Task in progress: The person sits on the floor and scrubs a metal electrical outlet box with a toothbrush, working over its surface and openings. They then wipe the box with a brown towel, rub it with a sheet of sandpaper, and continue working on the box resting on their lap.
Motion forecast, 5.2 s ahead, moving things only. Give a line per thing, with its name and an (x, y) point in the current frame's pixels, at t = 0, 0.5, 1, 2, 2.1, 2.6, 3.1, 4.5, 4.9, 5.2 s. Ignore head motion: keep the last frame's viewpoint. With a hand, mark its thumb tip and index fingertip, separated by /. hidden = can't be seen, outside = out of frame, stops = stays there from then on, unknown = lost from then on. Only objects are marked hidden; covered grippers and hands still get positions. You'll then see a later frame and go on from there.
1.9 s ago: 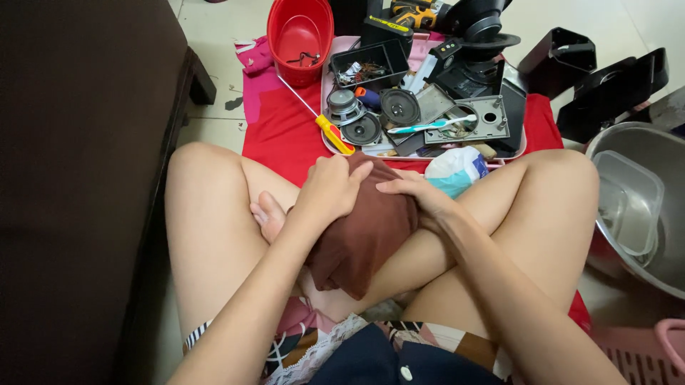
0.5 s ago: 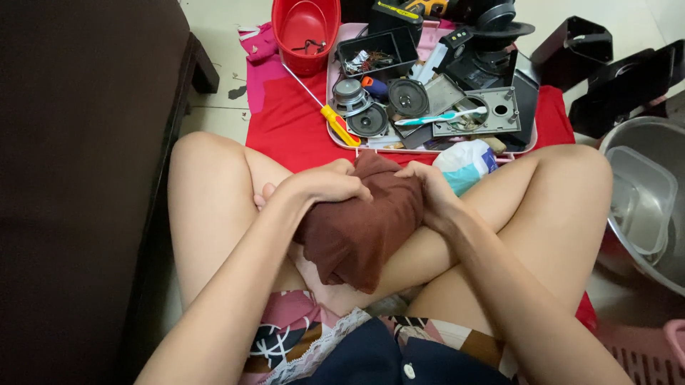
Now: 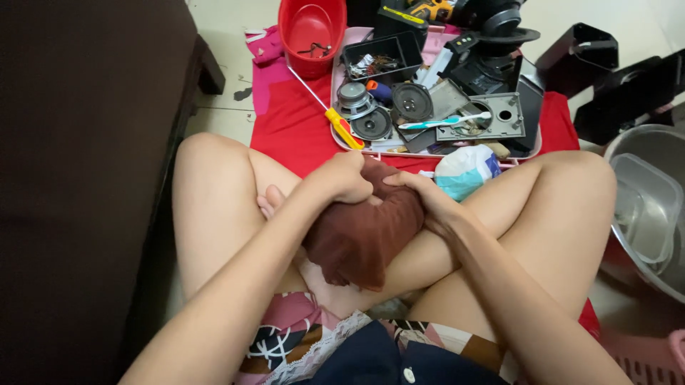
brown towel: (364, 230) (367, 232) (375, 211) (356, 204) (356, 203) (364, 208) (369, 205) (426, 192) (434, 194) (427, 198)
grey outlet box: hidden hidden hidden (378, 172) (376, 178) (366, 224) (361, 196) (382, 188) stops
left hand: (381, 205)/(368, 178) (376, 205)/(352, 174) (314, 152)/(323, 163) (352, 180)/(336, 160) (351, 189)/(333, 163) (371, 185)/(355, 145) (340, 168)/(351, 153) (341, 201)/(328, 207) (344, 187)/(326, 180) (316, 196)/(306, 171)
right hand: (383, 177)/(378, 181) (385, 144)/(366, 179) (410, 132)/(396, 151) (396, 203)/(419, 174) (396, 207)/(424, 171) (398, 211)/(383, 189) (387, 191)/(385, 179) (472, 174)/(478, 169) (486, 176)/(496, 170) (462, 178)/(474, 150)

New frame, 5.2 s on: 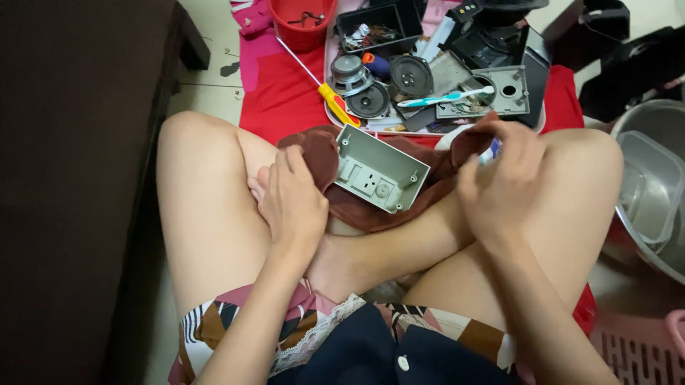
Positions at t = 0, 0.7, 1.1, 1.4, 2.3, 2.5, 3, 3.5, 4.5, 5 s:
brown towel: (428, 182) (278, 178) (310, 166) (335, 162) (313, 172) (314, 165) (312, 167) (316, 163) stops
grey outlet box: (380, 171) (383, 132) (373, 165) (394, 176) (384, 172) (387, 172) (381, 178) (379, 176) (384, 178) (382, 173)
left hand: (310, 181)/(298, 154) (192, 174)/(174, 177) (314, 152)/(310, 156) (400, 178)/(405, 183) (352, 160)/(346, 152) (355, 167)/(353, 168) (351, 171)/(355, 173) (367, 178)/(355, 160) (357, 180)/(354, 178) (360, 186)/(358, 176)
right hand: (465, 159)/(480, 129) (379, 179)/(434, 119) (373, 198)/(403, 135) (371, 207)/(401, 138) (366, 207)/(388, 146) (367, 211)/(390, 147) (359, 214)/(389, 149) (361, 214)/(384, 150) stops

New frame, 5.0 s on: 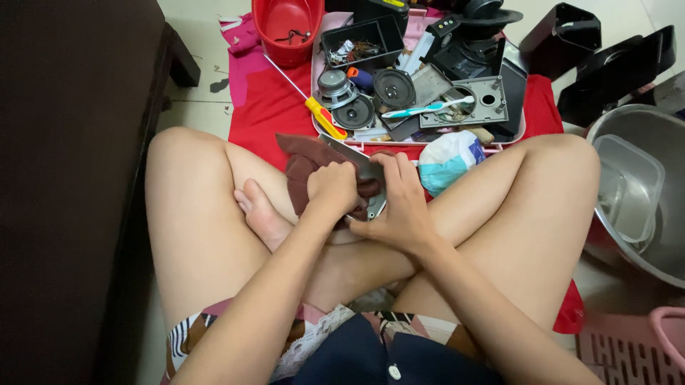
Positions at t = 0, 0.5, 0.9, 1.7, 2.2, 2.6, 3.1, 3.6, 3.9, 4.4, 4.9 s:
brown towel: (305, 169) (309, 171) (316, 174) (281, 172) (253, 213) (266, 217) (325, 161) (495, 108) (518, 186) (512, 231) (487, 280)
grey outlet box: (366, 180) (367, 189) (370, 191) (353, 168) (361, 167) (375, 198) stops
left hand: (348, 194)/(346, 184) (348, 194)/(350, 191) (367, 201)/(375, 191) (237, 142)/(240, 127) (191, 178)/(200, 193) (249, 250)/(222, 235) (231, 108)/(210, 92) (377, 6)/(391, 3) (419, 200)/(408, 174) (379, 236)/(382, 241) (428, 296)/(421, 275)
right hand: (352, 223)/(368, 160) (352, 228)/(365, 163) (355, 227)/(369, 162) (354, 209)/(384, 140) (373, 195)/(385, 147) (300, 252)/(292, 218) (403, 143)/(385, 128) outside outside/(681, 204) (640, 350)/(628, 343) (572, 257)/(587, 270)

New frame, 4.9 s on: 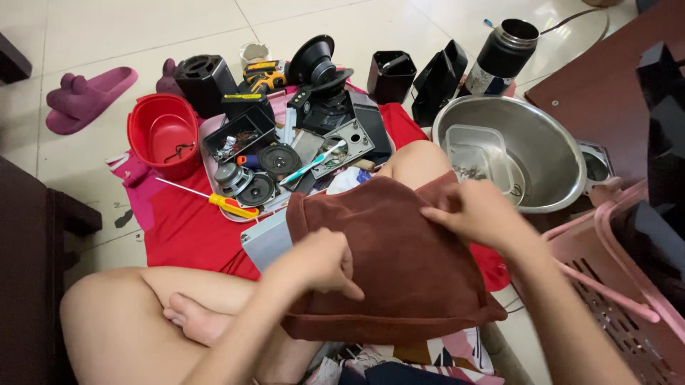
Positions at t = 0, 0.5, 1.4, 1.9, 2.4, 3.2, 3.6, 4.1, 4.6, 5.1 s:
brown towel: (391, 262) (389, 256) (400, 260) (375, 254) stops
grey outlet box: (270, 241) (270, 241) (285, 229) (272, 226) (205, 220) (256, 236) (257, 236) (258, 236) (253, 237) (259, 237)
left hand: (351, 298)/(340, 285) (334, 290)/(326, 271) (262, 254)/(249, 249) (273, 261)/(262, 251) (212, 258)/(196, 263) (256, 271)/(240, 267) (283, 268)/(254, 235) (282, 267)/(254, 252) (279, 263)/(252, 254) (273, 271)/(256, 255)
right hand: (432, 214)/(450, 219) (433, 188)/(447, 191) (309, 296)/(316, 274) (286, 288)/(304, 273) (287, 284)/(303, 272) (290, 283)/(302, 273) (287, 279)/(302, 271) (287, 277)/(300, 271) (288, 278)/(302, 272) (325, 243)/(329, 223)

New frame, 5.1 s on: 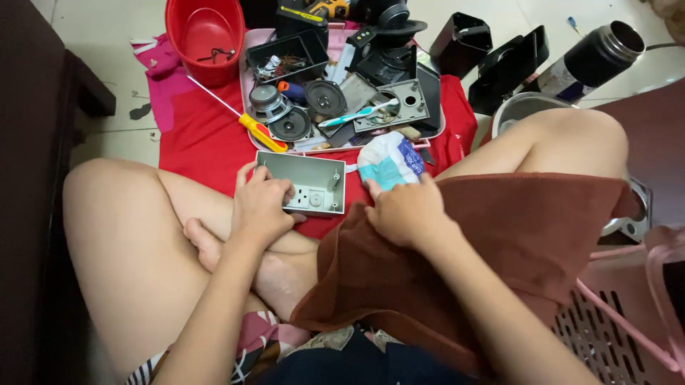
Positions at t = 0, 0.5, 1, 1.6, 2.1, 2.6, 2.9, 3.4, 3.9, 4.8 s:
grey faceplate with round holes: (391, 107) (391, 107) (391, 107) (391, 107) (391, 107) (391, 107) (391, 109) (391, 111) (390, 112) (398, 88)
left hand: (301, 221)/(288, 200) (291, 214)/(286, 197) (288, 211)/(287, 196) (291, 210)/(287, 199) (299, 206)/(294, 203) (299, 211)/(296, 200) (295, 209)/(294, 203) (297, 209)/(292, 203) stops
right hand: (370, 211)/(375, 190) (390, 206)/(399, 210) (387, 213)/(403, 224) (388, 163)/(377, 148) (396, 210)/(394, 197) (380, 180)/(387, 179) (366, 147)/(380, 150) (381, 144)/(397, 147) (381, 120)/(383, 137) (317, 101)/(352, 67)

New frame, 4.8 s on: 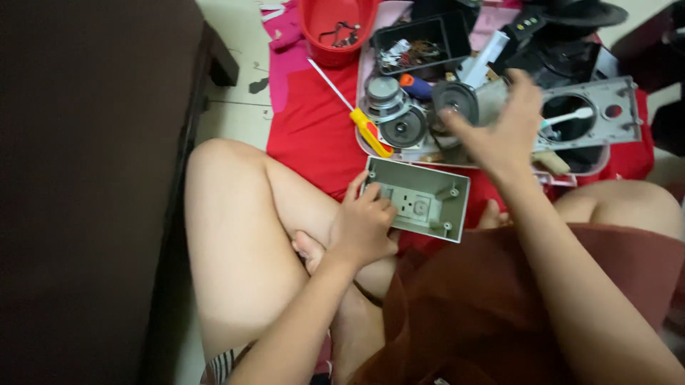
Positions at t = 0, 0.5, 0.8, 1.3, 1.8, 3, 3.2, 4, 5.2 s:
grey outlet box: (416, 199) (417, 195) (418, 192) (419, 194) (421, 196) (406, 206) (403, 214) (413, 199) (420, 233)
small round black speaker driver: (455, 104) (453, 99) (531, 72) (525, 53) (537, 74) stops
grey faceplate with round holes: (583, 114) (583, 114) (583, 114) (583, 114) (561, 145) (559, 175) stops
left hand: (395, 227)/(391, 215) (391, 222)/(389, 211) (391, 220)/(389, 211) (392, 221)/(389, 212) (394, 224)/(392, 215) (408, 242)/(388, 233) (406, 247)/(385, 239) (405, 242)/(389, 225) (443, 356)/(392, 336)
right hand: (449, 109)/(511, 70) (441, 118)/(483, 65) (506, 92)/(555, 44) (515, 74)/(530, 40) (512, 123)/(522, 105) (540, 232)/(543, 231) (533, 240)/(539, 240) (493, 309)/(514, 284) (471, 362)/(502, 305)

